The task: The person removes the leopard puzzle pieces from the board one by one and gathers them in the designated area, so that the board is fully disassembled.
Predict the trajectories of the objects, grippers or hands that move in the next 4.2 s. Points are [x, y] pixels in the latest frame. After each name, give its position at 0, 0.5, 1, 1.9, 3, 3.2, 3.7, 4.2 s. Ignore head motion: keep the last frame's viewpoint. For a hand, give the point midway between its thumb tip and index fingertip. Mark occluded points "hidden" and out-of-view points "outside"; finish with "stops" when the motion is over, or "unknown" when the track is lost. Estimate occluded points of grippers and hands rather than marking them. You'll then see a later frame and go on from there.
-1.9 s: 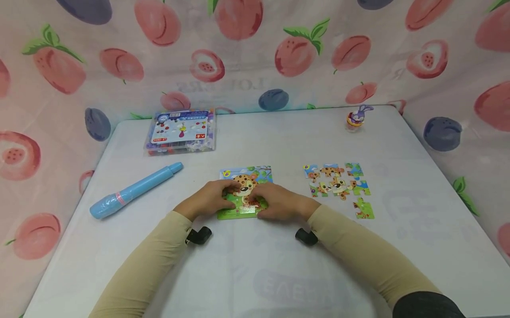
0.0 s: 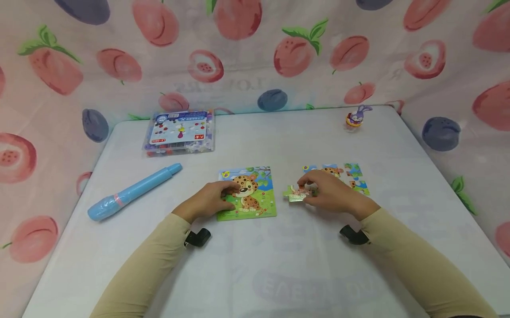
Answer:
leopard body puzzle piece: [297, 193] [321, 195] [333, 200] [342, 208] [346, 210] stops
right hand: [302, 192] [328, 194] [338, 200] [345, 209] [350, 209] [350, 209] [350, 203] [328, 189]

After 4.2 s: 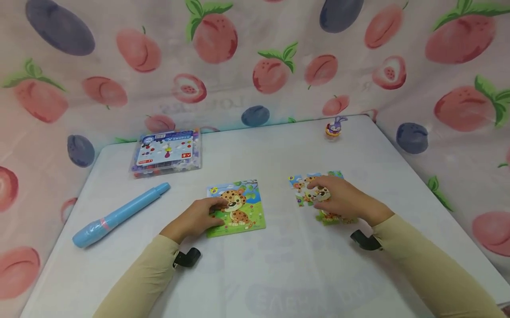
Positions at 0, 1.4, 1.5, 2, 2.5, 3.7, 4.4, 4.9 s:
green grass corner puzzle piece: [217, 231] [217, 231] [217, 231] [217, 231] [216, 225] [219, 221] [238, 211] [259, 206]
left hand: [228, 212] [213, 202] [212, 201] [213, 197] unknown
right hand: [312, 196] [237, 212] [234, 213] [227, 219] [226, 221] [224, 218] [243, 208] [266, 201]

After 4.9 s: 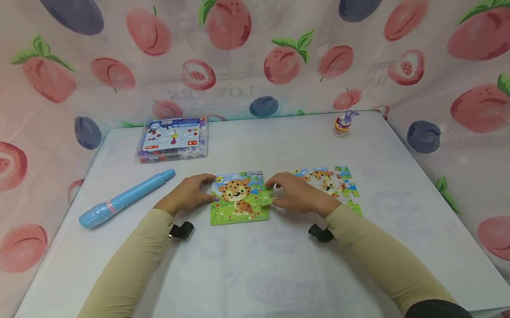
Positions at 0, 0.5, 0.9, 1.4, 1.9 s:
green grass corner puzzle piece: [265, 199] [289, 196] [303, 196] [312, 203] [314, 210]
right hand: [271, 194] [294, 193] [307, 194] [318, 202] [317, 210]

